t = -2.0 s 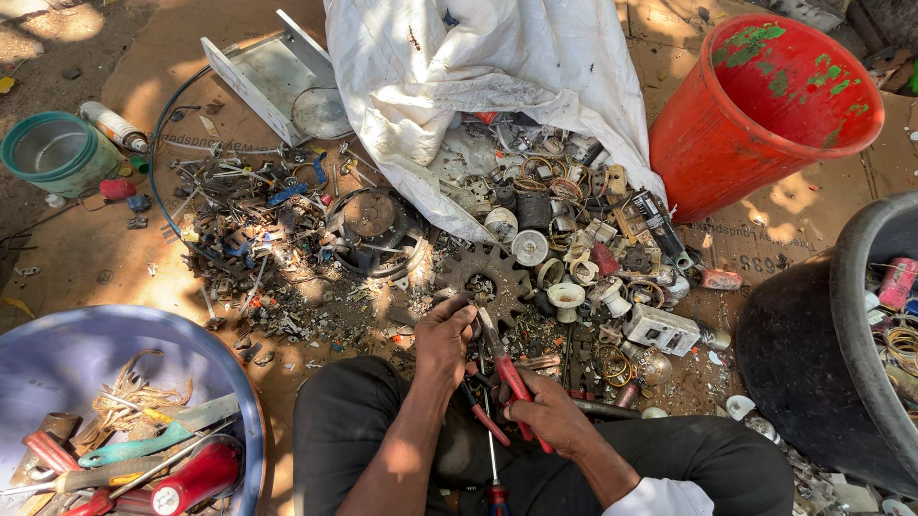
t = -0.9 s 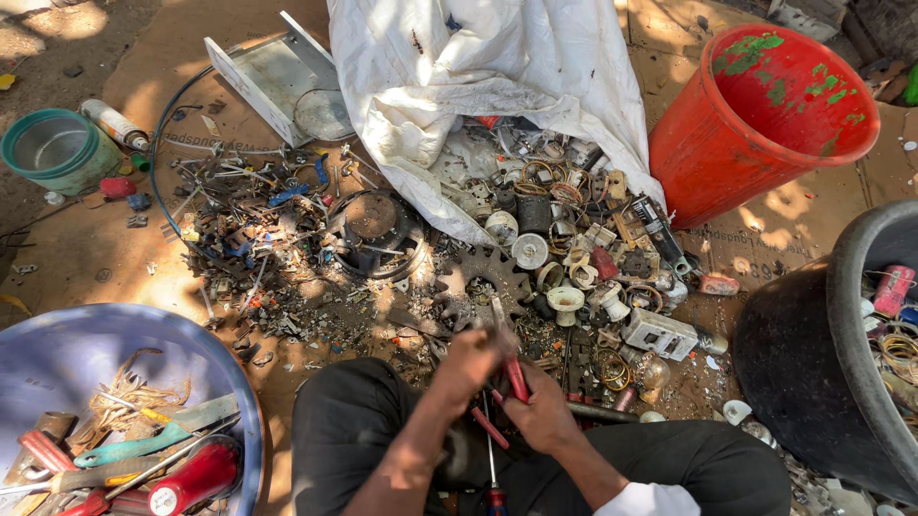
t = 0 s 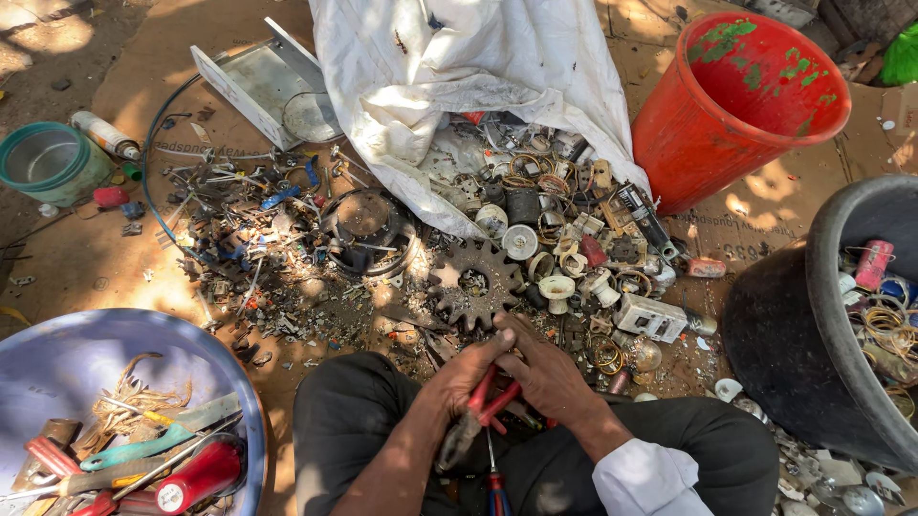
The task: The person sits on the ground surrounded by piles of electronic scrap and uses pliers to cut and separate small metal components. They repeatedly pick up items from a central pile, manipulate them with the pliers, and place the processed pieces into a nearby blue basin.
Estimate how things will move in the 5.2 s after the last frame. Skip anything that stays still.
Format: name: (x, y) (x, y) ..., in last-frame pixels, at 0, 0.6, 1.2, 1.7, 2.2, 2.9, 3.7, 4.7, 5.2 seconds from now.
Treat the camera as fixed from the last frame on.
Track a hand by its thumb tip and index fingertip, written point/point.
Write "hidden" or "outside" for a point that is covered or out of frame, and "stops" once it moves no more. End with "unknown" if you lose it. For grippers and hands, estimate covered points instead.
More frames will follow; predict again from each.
red-handled pliers: (476, 409) (395, 310) (365, 295) (357, 291) (359, 292) (360, 295) (361, 291) (389, 299) (411, 312)
pink-and-black-handled cutting pliers: (467, 385) (460, 374) (483, 378) (467, 392) (469, 395) (477, 372) (472, 386) (465, 369) (481, 346)
small metal component: hidden hidden (437, 326) (420, 329) (420, 330) (423, 328) (419, 325) (455, 335) (470, 345)
left hand: (506, 329)/(524, 355) (360, 255)/(370, 266) (321, 250)/(333, 258) (322, 247)/(333, 250) (325, 247)/(333, 257) (318, 250)/(323, 268) (323, 248)/(338, 254) (352, 258)/(356, 275) (373, 272)/(378, 287)
right hand: (509, 365)/(500, 353) (471, 395)/(481, 366) (515, 427)/(487, 407) (501, 430)/(460, 402) (503, 425)/(460, 409) (490, 411)/(475, 377) (498, 414)/(460, 399) (464, 366)/(472, 351) (473, 353)/(477, 343)

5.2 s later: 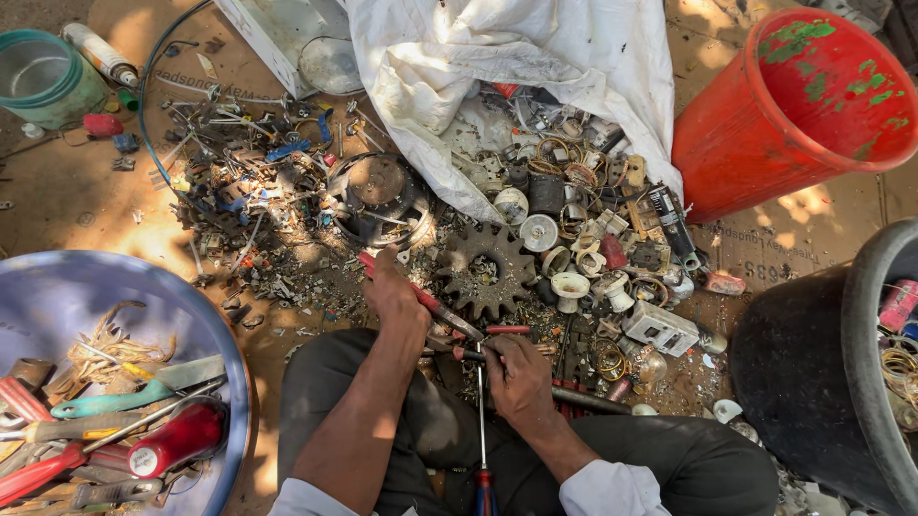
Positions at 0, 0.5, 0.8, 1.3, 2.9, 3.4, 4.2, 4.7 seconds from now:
red-handled pliers: (425, 298) (424, 293) (425, 292) (430, 295) (462, 317) (454, 347) stops
small metal component: (483, 341) (486, 337) (489, 335) (494, 338) hidden (559, 374) (543, 366) hidden
left hand: (388, 249)/(391, 264) (390, 245)/(390, 261) (389, 245)/(390, 260) (394, 245)/(398, 261) (456, 272)/(449, 268) (550, 382)/(549, 361) (539, 362)/(540, 356) (503, 323)/(506, 316)
right hand: (487, 352)/(492, 342) (488, 347)/(494, 339) (492, 344)/(493, 337) (504, 356)/(500, 327) outside/(849, 505) (580, 376)/(568, 365) (561, 377)/(550, 363) outside

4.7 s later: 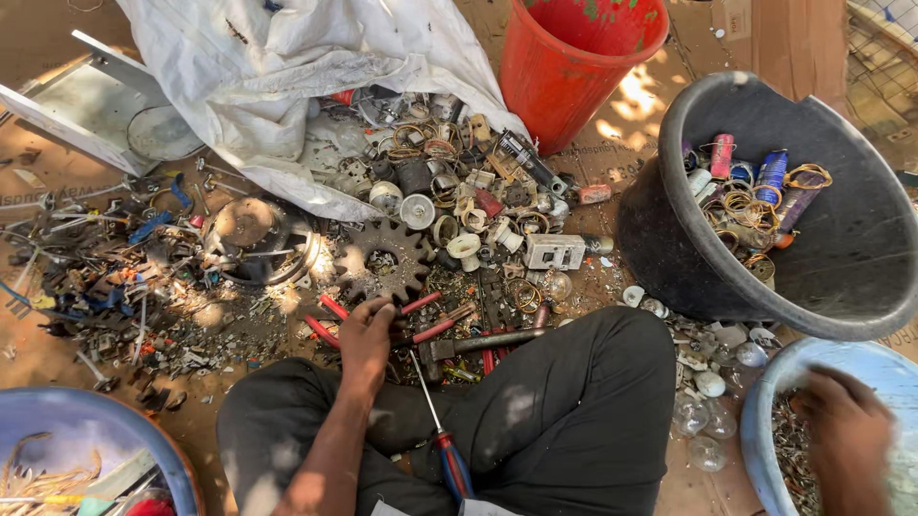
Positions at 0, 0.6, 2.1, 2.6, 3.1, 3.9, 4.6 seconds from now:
metal hammer: (478, 344) (478, 344) (478, 344) (455, 352) (505, 309) (496, 272) (430, 298)
left hand: (390, 308)/(394, 302) (407, 311)/(423, 321) (390, 290)/(385, 278) (340, 302)/(342, 310) (341, 307)/(331, 308) (342, 304)/(332, 303) (335, 303)/(332, 291)
right hand: (820, 381)/(810, 372) (539, 337)/(536, 326) (502, 273)/(504, 271) (464, 347)/(467, 339) (512, 316)/(517, 311) (455, 302)/(430, 296) (397, 304)/(394, 292)

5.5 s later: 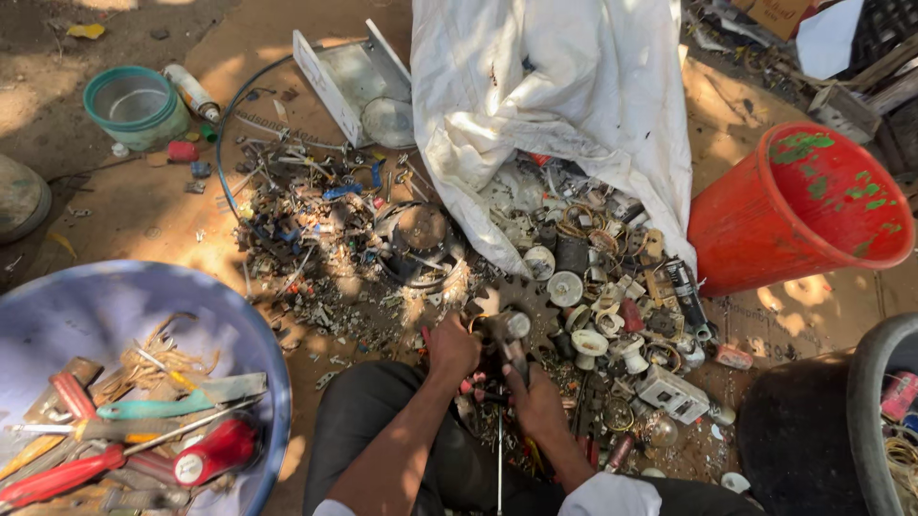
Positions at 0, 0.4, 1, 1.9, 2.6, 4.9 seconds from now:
metal hammer: (518, 358) (714, 464) (677, 462) (537, 371) (526, 360) (554, 413)
brass ring part: (482, 327) (486, 331) (485, 334) (488, 330) (486, 345) (739, 416)
left hand: (475, 330)/(462, 318) (465, 335)/(468, 315) (465, 327)/(475, 312) (472, 332)/(466, 331) (471, 331)/(453, 326) (527, 358)/(524, 328)
right hand: (509, 366)/(515, 377) (641, 453)/(630, 418) (621, 459)/(607, 410) (520, 366)/(523, 366) (514, 366)/(518, 380) (725, 432)/(714, 403)

